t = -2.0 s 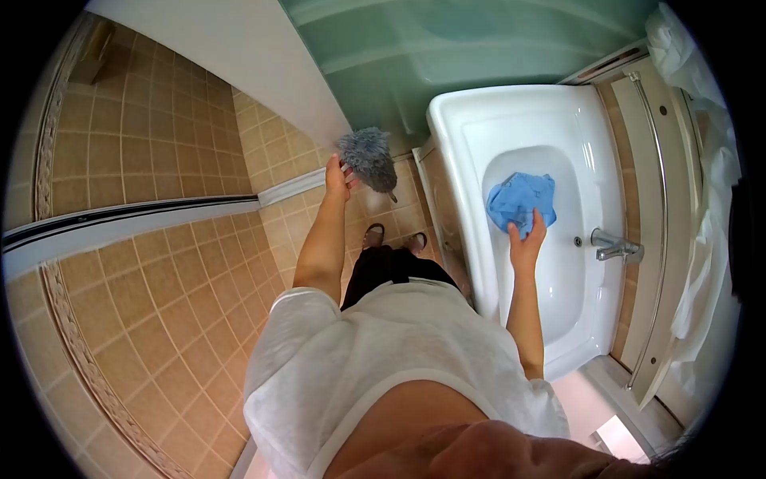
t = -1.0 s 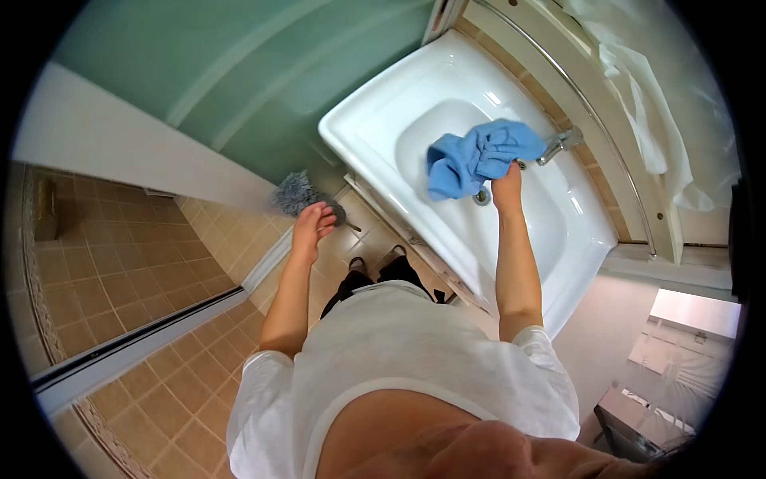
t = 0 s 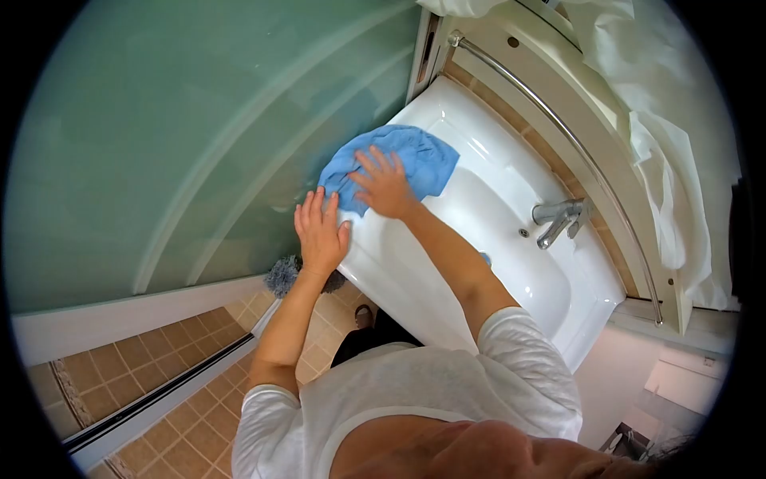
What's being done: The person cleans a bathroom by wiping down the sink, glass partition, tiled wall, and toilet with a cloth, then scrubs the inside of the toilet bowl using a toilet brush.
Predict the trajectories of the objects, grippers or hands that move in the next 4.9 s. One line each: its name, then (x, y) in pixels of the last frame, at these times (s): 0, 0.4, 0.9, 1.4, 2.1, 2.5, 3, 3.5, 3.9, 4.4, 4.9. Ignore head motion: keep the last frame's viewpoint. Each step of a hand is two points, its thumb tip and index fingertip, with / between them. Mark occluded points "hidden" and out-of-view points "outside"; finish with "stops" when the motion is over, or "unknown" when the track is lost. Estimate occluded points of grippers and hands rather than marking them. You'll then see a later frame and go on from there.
blue cloth: (393, 165) (384, 170) (442, 95) (432, 128) (389, 290) (423, 321) (398, 299) (493, 370) (521, 394) (542, 371) (607, 300)
left hand: (345, 224)/(333, 194) (351, 227)/(336, 198) (347, 226)/(340, 202) (349, 225)/(343, 200) (351, 225)/(351, 202) (335, 216)/(346, 200) (367, 249)/(377, 240) (408, 294)/(408, 283) (403, 289)/(406, 280) (456, 334)/(462, 317) (455, 333)/(456, 321)
right hand: (359, 197)/(350, 176) (358, 201)/(345, 187) (446, 99)/(434, 80) (424, 139)/(419, 123) (373, 299)/(361, 283) (404, 321)/(395, 303) (367, 308)/(359, 297) (471, 359)/(473, 346) (493, 392)/(508, 383) (544, 370)/(554, 359) (599, 298)/(617, 286)

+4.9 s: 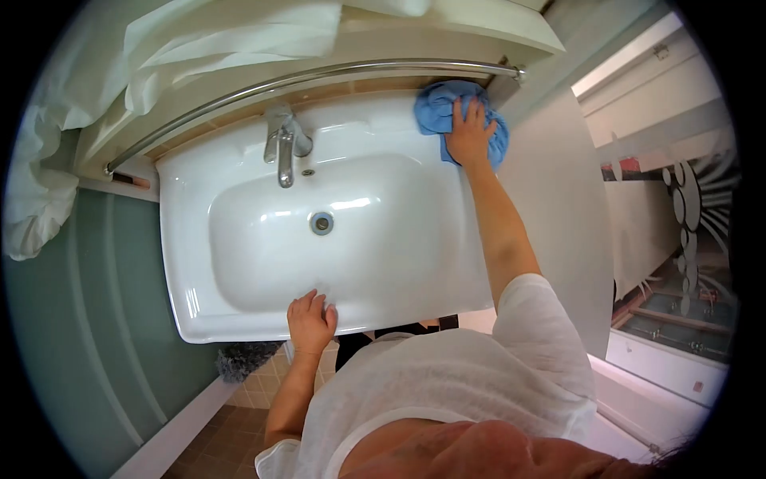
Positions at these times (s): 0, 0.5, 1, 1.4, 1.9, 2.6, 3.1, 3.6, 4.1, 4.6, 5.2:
blue cloth: (460, 119) (437, 149) (445, 255) (350, 318) (325, 310) (196, 329) (241, 321) (166, 205) (254, 151) (230, 154) (357, 168)
left hand: (330, 307)/(322, 298) (327, 307)/(320, 298) (330, 304)/(325, 297) (313, 314)/(300, 299) (364, 329)/(352, 302) (206, 325)/(195, 314) (257, 323)/(253, 311) (172, 221)/(159, 213) (288, 167)/(274, 145) (227, 152)/(226, 136) (363, 187)/(374, 161)
right hand: (451, 127)/(453, 97) (438, 157)/(421, 138) (446, 263)/(428, 245) (346, 320)/(325, 302) (434, 302)/(440, 275) (427, 308)/(432, 286) (380, 301)/(385, 283) (395, 299)/(399, 289) stops

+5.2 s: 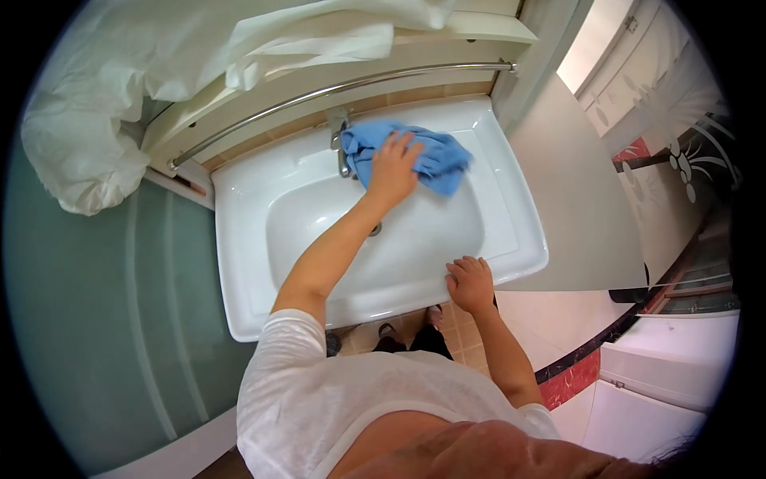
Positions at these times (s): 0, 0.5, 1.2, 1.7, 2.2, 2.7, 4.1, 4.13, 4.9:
blue cloth: (407, 154) (448, 138) (394, 154) (357, 188) (268, 197) (344, 195) (300, 289) (297, 284) (346, 218)
left hand: (413, 171)/(420, 147) (458, 145)/(460, 129) (383, 176)/(386, 149) (342, 184)/(346, 173) (273, 220)/(260, 209) (368, 199)/(349, 198) (276, 281)/(257, 266) stops
right hand: (451, 278)/(452, 266) (449, 280)/(449, 267) (450, 278)/(449, 265) (452, 277)/(450, 266) (452, 278)/(450, 266) (452, 279)/(450, 266) (294, 314)/(291, 285) (290, 312)/(287, 281) (346, 253)/(340, 223)

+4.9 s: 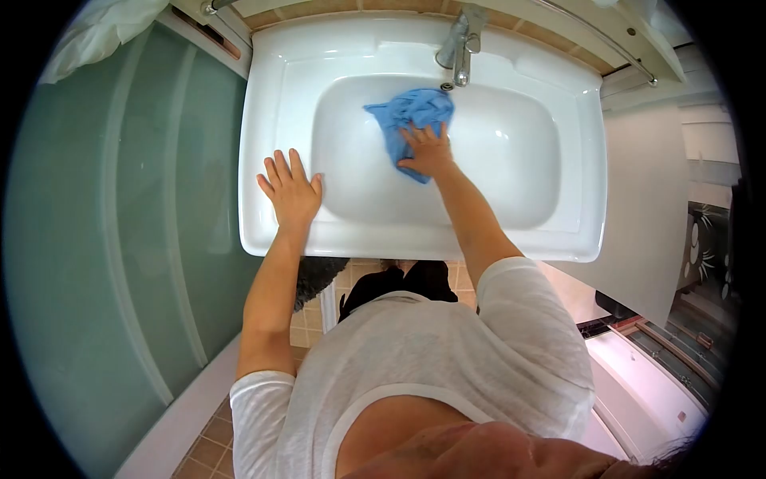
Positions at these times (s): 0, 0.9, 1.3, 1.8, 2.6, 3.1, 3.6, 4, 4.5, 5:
blue cloth: (412, 126) (430, 210) (442, 204) (440, 202) outside hidden hidden hidden hidden hidden
left hand: (316, 177)/(291, 153) (315, 177)/(289, 151) (328, 196)/(299, 173) (352, 245)/(337, 228) outside (156, 461)/(137, 464) (174, 478)/(147, 468) (173, 478)/(144, 465) (174, 476)/(145, 464) (177, 475)/(150, 461)
right hand: (400, 166)/(402, 129) (434, 237)/(429, 217) (470, 231)/(471, 210) (458, 213)/(458, 190) (224, 477)/outside unknown

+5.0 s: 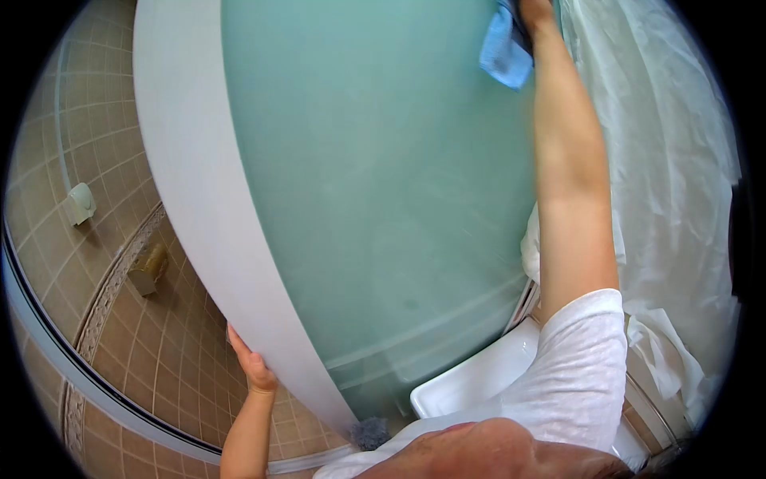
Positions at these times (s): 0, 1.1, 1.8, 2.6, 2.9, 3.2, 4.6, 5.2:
blue cloth: (507, 46) (333, 249) (460, 300) (517, 268) (451, 301) (338, 344) (294, 407) (184, 367)
left hand: (254, 353)/(234, 311) (249, 343)/(236, 309) (249, 343)/(239, 310) (247, 342)/(242, 311) (251, 341)/(235, 312) (264, 337)/(241, 312) outside/(107, 473) (170, 370)/(173, 360)
right hand: outside (322, 299)/(300, 252) (427, 317)/(475, 279) (501, 261)/(525, 253) (410, 327)/(426, 294) (336, 368)/(338, 334) (288, 423)/(293, 404) (195, 374)/(195, 347)

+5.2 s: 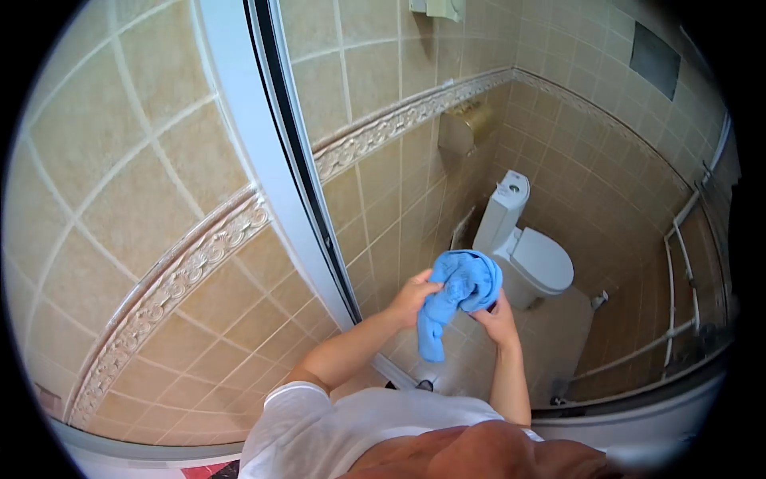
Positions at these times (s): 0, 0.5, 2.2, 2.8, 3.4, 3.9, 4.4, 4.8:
blue cloth: (460, 292) (440, 221) outside outside (313, 70) (324, 124) (421, 79) (345, 155)
left hand: (443, 285)/(451, 271) (444, 223)/(446, 195) outside outside outside outside outside outside
right hand: (469, 314)/(485, 276) (443, 230)/(468, 184) outside outside (308, 78)/(326, 27) (318, 162)/(322, 112) (401, 81)/(416, 67) (351, 164)/(359, 132)

